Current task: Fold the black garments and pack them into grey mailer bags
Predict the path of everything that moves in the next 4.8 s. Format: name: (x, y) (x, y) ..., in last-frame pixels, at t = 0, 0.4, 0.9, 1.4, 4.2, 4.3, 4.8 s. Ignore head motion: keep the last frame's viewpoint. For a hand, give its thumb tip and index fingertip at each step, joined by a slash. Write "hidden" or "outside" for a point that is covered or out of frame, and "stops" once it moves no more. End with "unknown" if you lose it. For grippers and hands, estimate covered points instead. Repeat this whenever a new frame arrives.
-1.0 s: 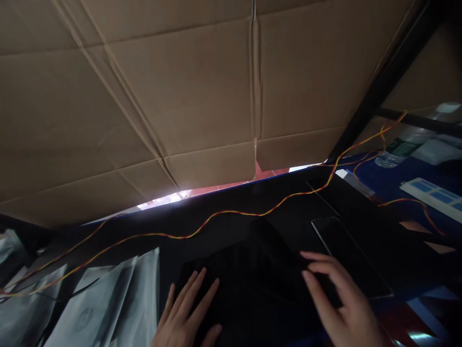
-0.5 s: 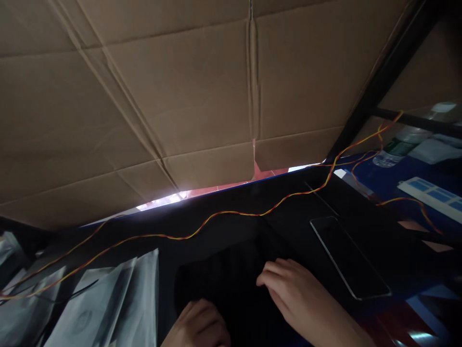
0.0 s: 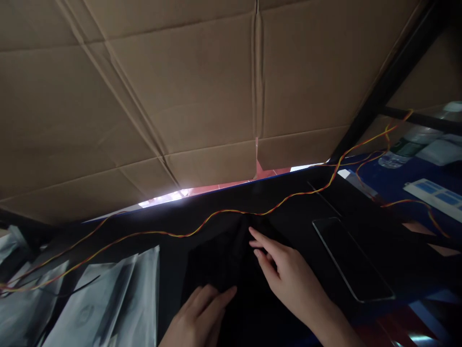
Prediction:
black garment: (235, 275) (231, 279) (238, 279) (239, 276) (245, 288) (244, 287) (240, 288)
left hand: (215, 310)/(238, 289) (204, 327)/(207, 267) (226, 294)/(212, 246) (246, 332)/(233, 270) unknown
right hand: (261, 252)/(247, 228) (247, 302)/(239, 246) (266, 305)/(259, 255) (260, 288)/(247, 257) (312, 274)/(302, 252) (309, 274)/(296, 252) (262, 291)/(244, 267)

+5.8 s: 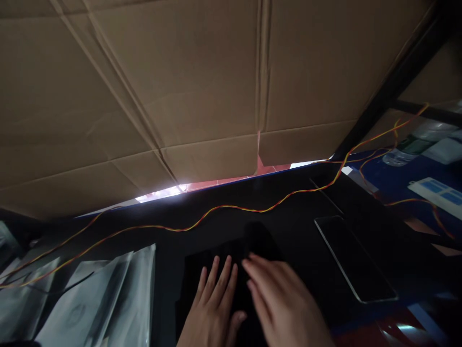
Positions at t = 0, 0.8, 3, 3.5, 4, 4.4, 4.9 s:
black garment: (235, 284) (242, 286) (236, 283) (239, 280) (244, 271) (240, 292) (238, 283)
translucent grey mailer bag: (136, 295) (136, 295) hidden hidden (193, 305) (194, 300) (194, 298)
grey mailer bag with logo: (81, 305) (81, 305) hidden (78, 276) stops
left hand: (239, 311)/(237, 272) (205, 309)/(211, 278) unknown
right hand: (260, 279)/(245, 265) (273, 278)/(276, 254) (252, 298)/(234, 277) (234, 309)/(220, 298) (214, 320)/(215, 325) (234, 340)/(226, 276) (221, 336)/(222, 300)

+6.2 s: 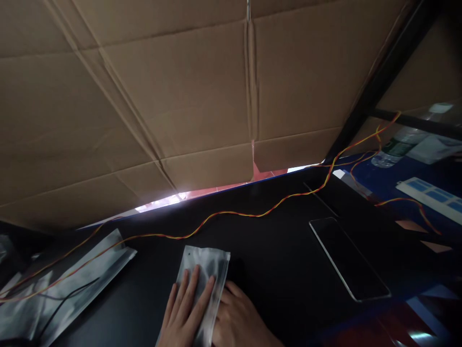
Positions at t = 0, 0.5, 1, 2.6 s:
translucent grey mailer bag: (200, 294) (193, 303) (193, 304) hidden
left hand: (212, 342)/(208, 283) (203, 337)/(208, 278) outside/(205, 283) unknown

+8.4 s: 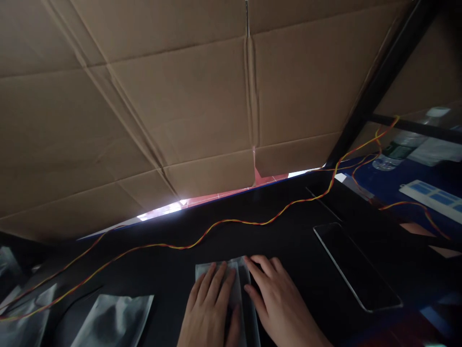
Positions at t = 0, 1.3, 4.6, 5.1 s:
grey mailer bag with logo: (227, 301) (230, 302) (146, 307) (146, 307)
left hand: (231, 300)/(235, 269) (226, 294)/(233, 259) unknown
right hand: (252, 280)/(243, 258) (251, 299)/(255, 317) (297, 299)/(292, 270) (349, 280)/(349, 265)

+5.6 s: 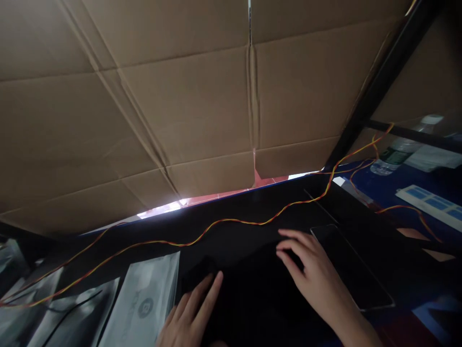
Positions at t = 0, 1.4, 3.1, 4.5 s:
black garment: (249, 299) (247, 283) (254, 300) (233, 297)
right hand: (284, 253)/(279, 251) (276, 250)/(265, 234) (281, 293)/(275, 281) (264, 301)/(244, 280)

